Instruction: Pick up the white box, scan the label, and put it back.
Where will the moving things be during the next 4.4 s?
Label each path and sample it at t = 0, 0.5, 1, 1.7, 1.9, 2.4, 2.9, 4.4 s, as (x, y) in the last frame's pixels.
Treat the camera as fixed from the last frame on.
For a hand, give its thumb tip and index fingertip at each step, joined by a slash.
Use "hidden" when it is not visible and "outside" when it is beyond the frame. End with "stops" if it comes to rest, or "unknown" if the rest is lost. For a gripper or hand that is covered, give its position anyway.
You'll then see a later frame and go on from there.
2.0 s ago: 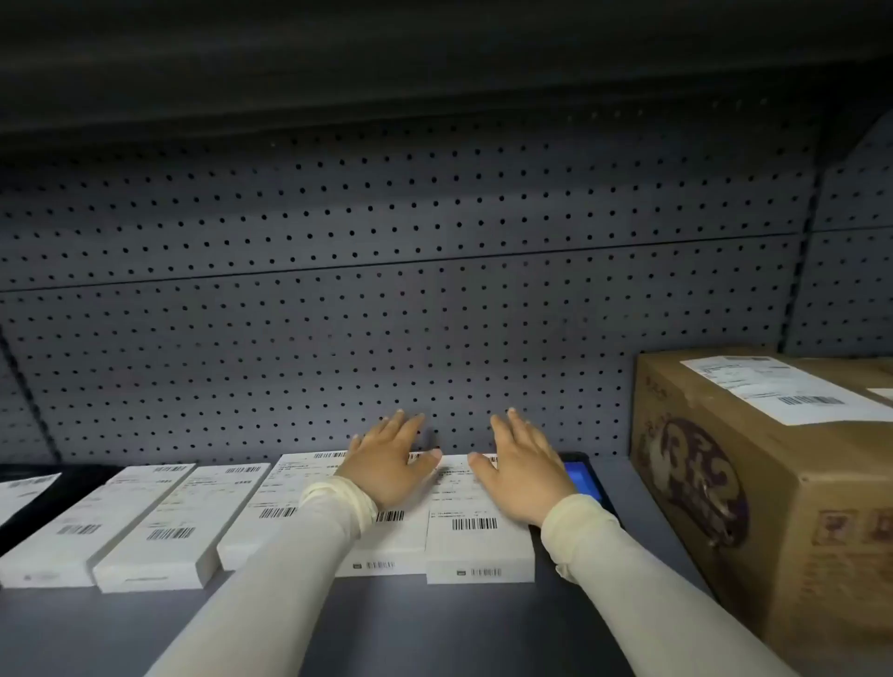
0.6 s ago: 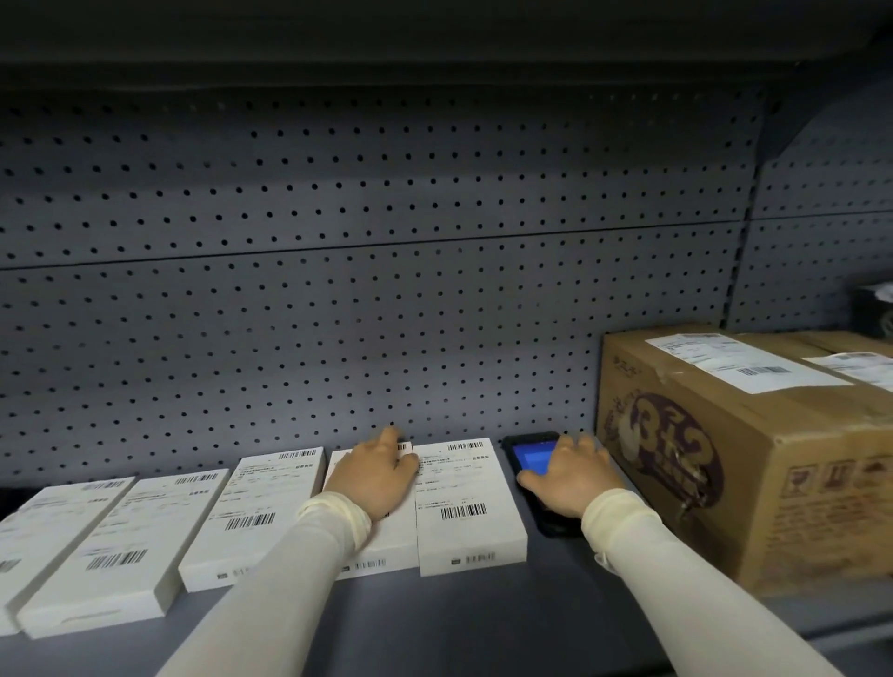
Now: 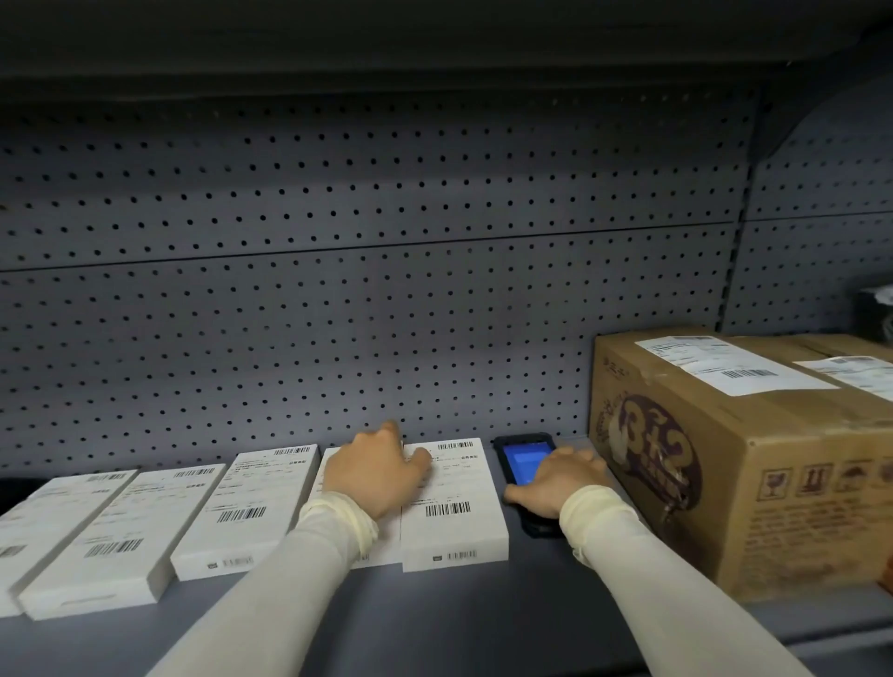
black handheld scanner with blue screen: (533, 480) (535, 480) (553, 477) (568, 468) (568, 466) (565, 460) (567, 452) (573, 456)
white box with shipping label: (452, 498) (452, 498) (458, 491) (464, 492) (469, 483) (467, 479) (448, 446) (445, 461)
left hand: (418, 443)/(397, 445) (494, 502)/(423, 486) (516, 506)/(445, 518) (523, 514)/(442, 485) (513, 502)/(426, 472) (445, 469)/(439, 478) (419, 466)/(427, 442) (406, 392)/(406, 399)
right hand: (498, 487)/(555, 461) (494, 495)/(547, 470) (531, 495)/(570, 470) (538, 484)/(597, 458) (537, 484)/(595, 460) (535, 482)/(586, 445) (533, 482)/(595, 444) (540, 487)/(607, 446)

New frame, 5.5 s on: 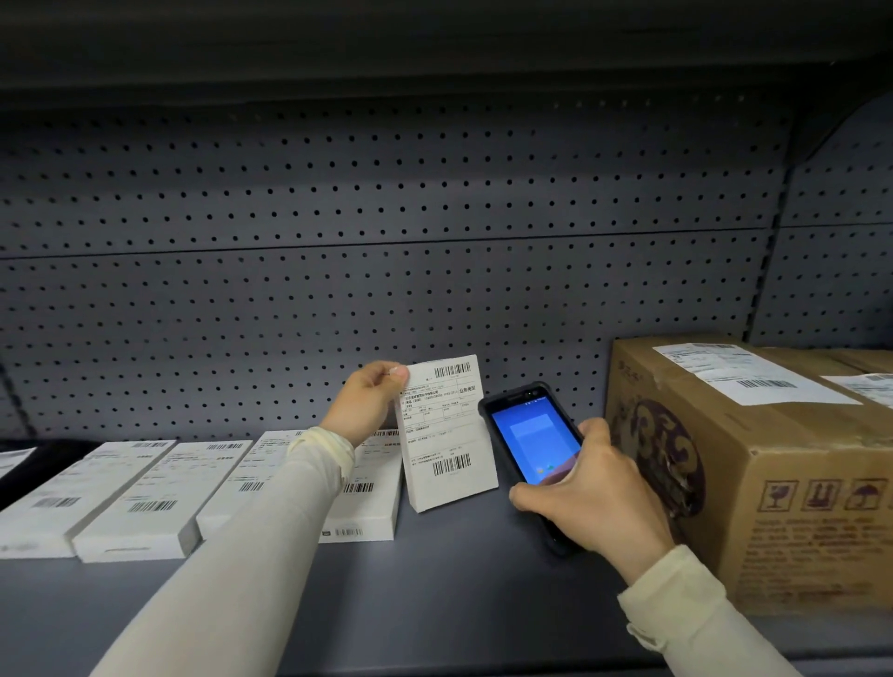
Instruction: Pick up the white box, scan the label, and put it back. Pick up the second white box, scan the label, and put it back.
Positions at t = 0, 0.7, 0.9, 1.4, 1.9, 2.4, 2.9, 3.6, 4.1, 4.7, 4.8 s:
black handheld scanner with blue screen: (540, 458) (527, 475) (532, 475) (569, 446) (575, 438) (579, 434) (573, 433) (555, 414) (568, 414) stops
white box with shipping label: (445, 431) (446, 430) (448, 430) (464, 458) (473, 482) (509, 487) stops
left hand: (405, 366)/(415, 373) (412, 363)/(421, 368) (414, 362)/(422, 368) (431, 382)/(442, 405) (448, 415)/(447, 435) (471, 429)/(467, 447) (457, 432)/(445, 426) (403, 498)/(342, 487) (418, 487)/(370, 507) (434, 481)/(374, 485) (429, 482)/(372, 487)
right hand: (519, 484)/(574, 436) (499, 503)/(560, 452) (506, 500)/(566, 454) (536, 460)/(601, 435) (548, 450)/(607, 433) (549, 447)/(610, 427) (543, 445)/(607, 424) (524, 430)/(582, 410) (533, 430)/(596, 406) stops

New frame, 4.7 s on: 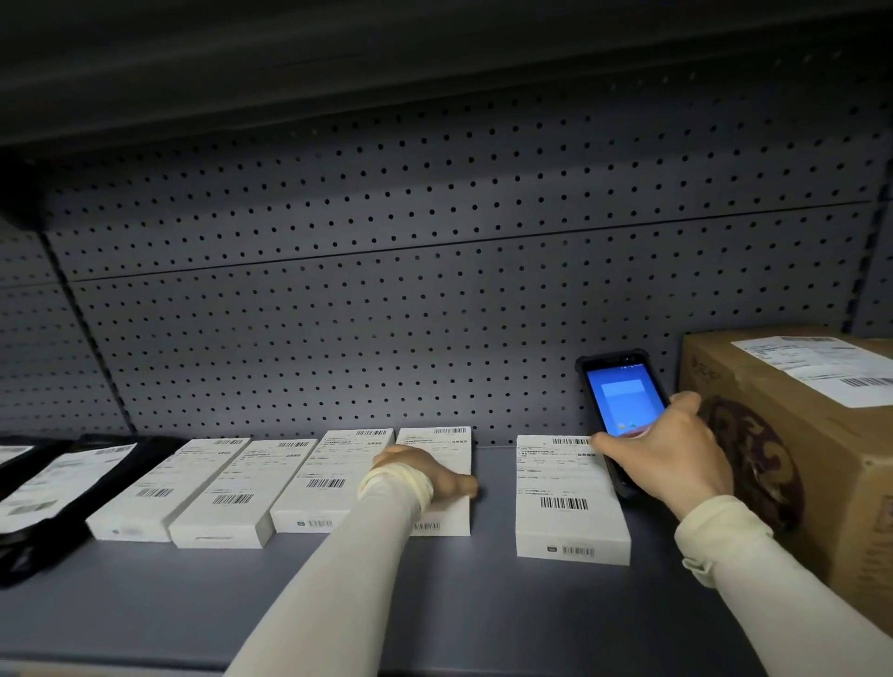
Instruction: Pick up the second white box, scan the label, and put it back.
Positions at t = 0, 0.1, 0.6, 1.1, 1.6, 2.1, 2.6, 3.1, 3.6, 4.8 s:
black handheld scanner with blue screen: (628, 417) (630, 418) (631, 420) (635, 419) (632, 417) (601, 411) (593, 415) (541, 452) (508, 477) (541, 436)
white box with shipping label: (430, 479) (432, 477) (443, 478) (445, 479) (455, 466) (435, 435) (434, 438) (434, 436) (432, 439) (428, 475)
left hand: (491, 483)/(431, 485) (486, 484)/(429, 487) (452, 486)/(410, 462) (491, 484)/(428, 473) (433, 429)/(425, 457) (411, 434)/(413, 413) (402, 375)/(409, 374) (389, 365)/(400, 375) (391, 366)/(400, 376) (403, 390)/(412, 419)
right hand: (593, 437)/(664, 409) (595, 439)/(666, 410) (595, 439)/(667, 410) (598, 439)/(672, 410) (596, 436)/(668, 407) (570, 434)/(634, 402) (560, 440)/(628, 400) (515, 481)/(569, 439) (484, 509)/(537, 457) (512, 456)/(570, 430)

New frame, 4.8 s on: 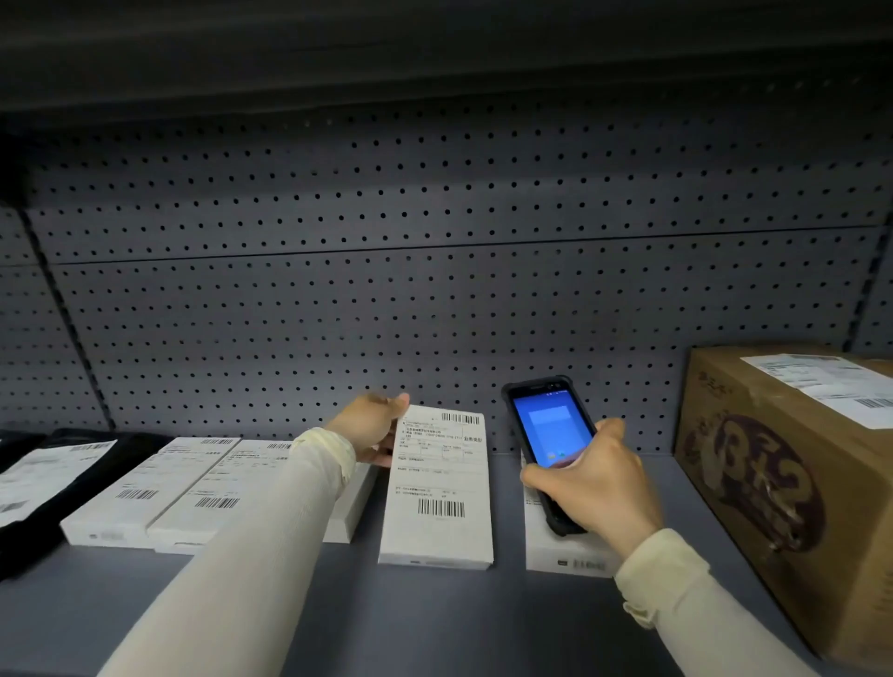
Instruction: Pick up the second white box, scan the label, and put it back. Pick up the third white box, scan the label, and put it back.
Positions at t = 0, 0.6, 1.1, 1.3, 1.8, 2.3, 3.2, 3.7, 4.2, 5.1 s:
black handheld scanner with blue screen: (554, 447) (563, 432) (558, 447) (536, 452) (503, 435) (487, 430) (504, 436) (505, 443) (509, 439) (478, 442)
white box with shipping label: (438, 484) (447, 507) (454, 520) stops
white box with shipping label: (335, 493) (335, 493) (335, 493) (335, 493) (305, 491) (295, 489) (314, 487) (320, 497) (326, 493) (320, 443)
left hand: (409, 393)/(416, 424) (416, 442)/(424, 452) (406, 435)/(401, 431) (352, 450)/(339, 445) (342, 490)/(306, 494) (370, 497)/(327, 495) (376, 498)/(316, 467) (351, 478)/(315, 470) (393, 505)/(337, 484) (319, 480)/(291, 412)
right hand: (525, 466)/(584, 441) (536, 450)/(593, 422) (533, 469)/(586, 441) (507, 475)/(565, 442) (472, 458)/(529, 428) (460, 448)/(514, 424) (473, 454)/(532, 432) (472, 463)/(533, 439) (476, 461)/(539, 435) (449, 464)/(510, 434)

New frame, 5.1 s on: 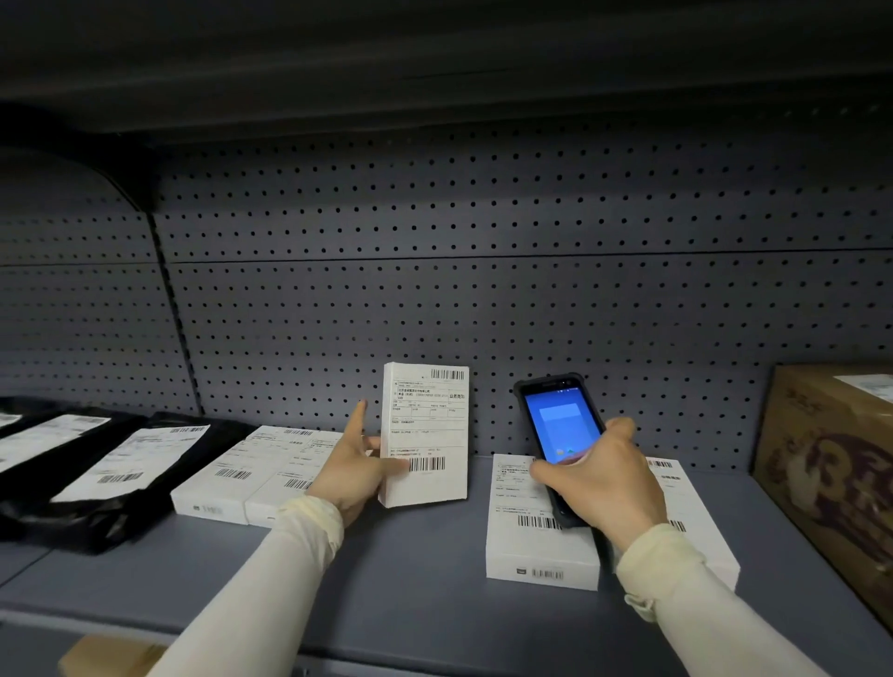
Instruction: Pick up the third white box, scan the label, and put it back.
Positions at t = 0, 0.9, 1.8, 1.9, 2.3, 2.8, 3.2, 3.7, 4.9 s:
black handheld scanner with blue screen: (565, 444) (532, 471) (501, 480) (498, 480) (490, 484) (489, 488) (509, 468) (529, 446) (506, 433)
white box with shipping label: (426, 433) (414, 443) (413, 447) (412, 448) (412, 448) (411, 448) (410, 449) (432, 473) (442, 497)
left hand: (404, 472)/(375, 407) (393, 397)/(387, 370) (377, 375)/(383, 382) (375, 375)/(383, 383) (375, 376)/(383, 384) (376, 375)/(383, 383) (381, 373)/(382, 385) (413, 405)/(421, 427) (396, 444)/(395, 419)
right hand: (536, 464)/(597, 438) (509, 494)/(560, 461) (475, 505)/(530, 456) (473, 506)/(524, 458) (466, 513)/(514, 463) (468, 515)/(520, 463) (484, 493)/(533, 460) (498, 465)/(562, 433) (479, 453)/(531, 429)

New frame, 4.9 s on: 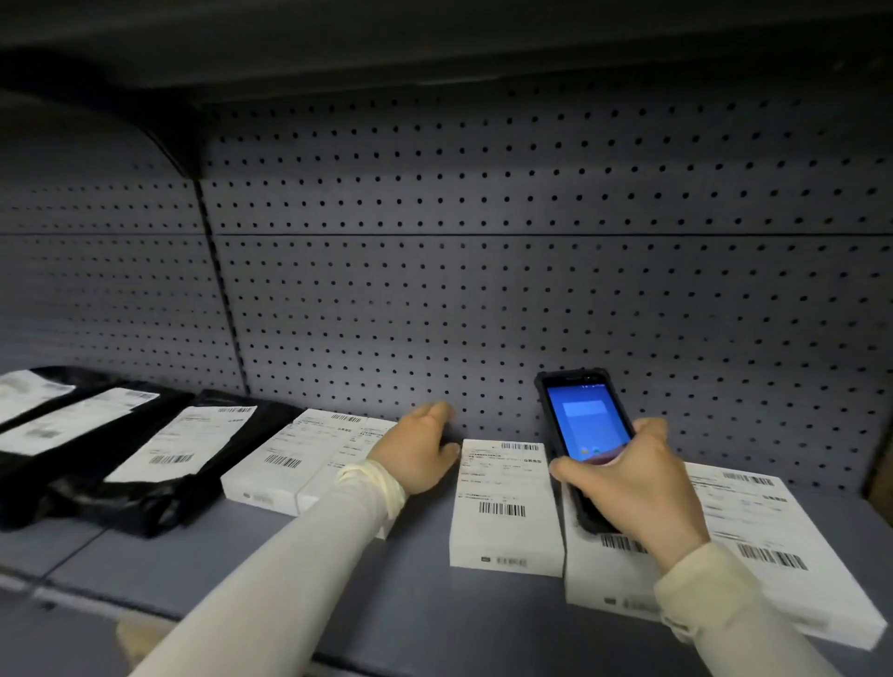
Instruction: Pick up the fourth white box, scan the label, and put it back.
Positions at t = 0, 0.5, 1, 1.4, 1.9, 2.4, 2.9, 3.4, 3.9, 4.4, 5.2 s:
black handheld scanner with blue screen: (590, 441) (539, 427) (499, 403) (513, 395) (521, 404) (531, 409) (534, 415) (511, 443) (470, 465) (449, 471) (441, 486)
white box with shipping label: (368, 476) (368, 476) (378, 476) (377, 476) (381, 477) (392, 430) (408, 425) (405, 426) stops
left hand: (455, 441)/(451, 412) (399, 464)/(372, 434) (420, 476)/(375, 433) (426, 472)/(379, 464) (422, 481)/(382, 465) (433, 447)/(369, 414) (387, 378)/(379, 366) (376, 360)/(376, 367) (365, 350)/(368, 359) stops
right hand: (557, 462)/(619, 438) (506, 446)/(567, 422) (471, 419)/(526, 400) (482, 412)/(541, 394) (491, 421)/(552, 402) (500, 426)/(563, 405) (503, 434)/(568, 411) (483, 463)/(546, 435) (445, 487)/(507, 445) (422, 496)/(482, 450) (414, 507)/(478, 462)

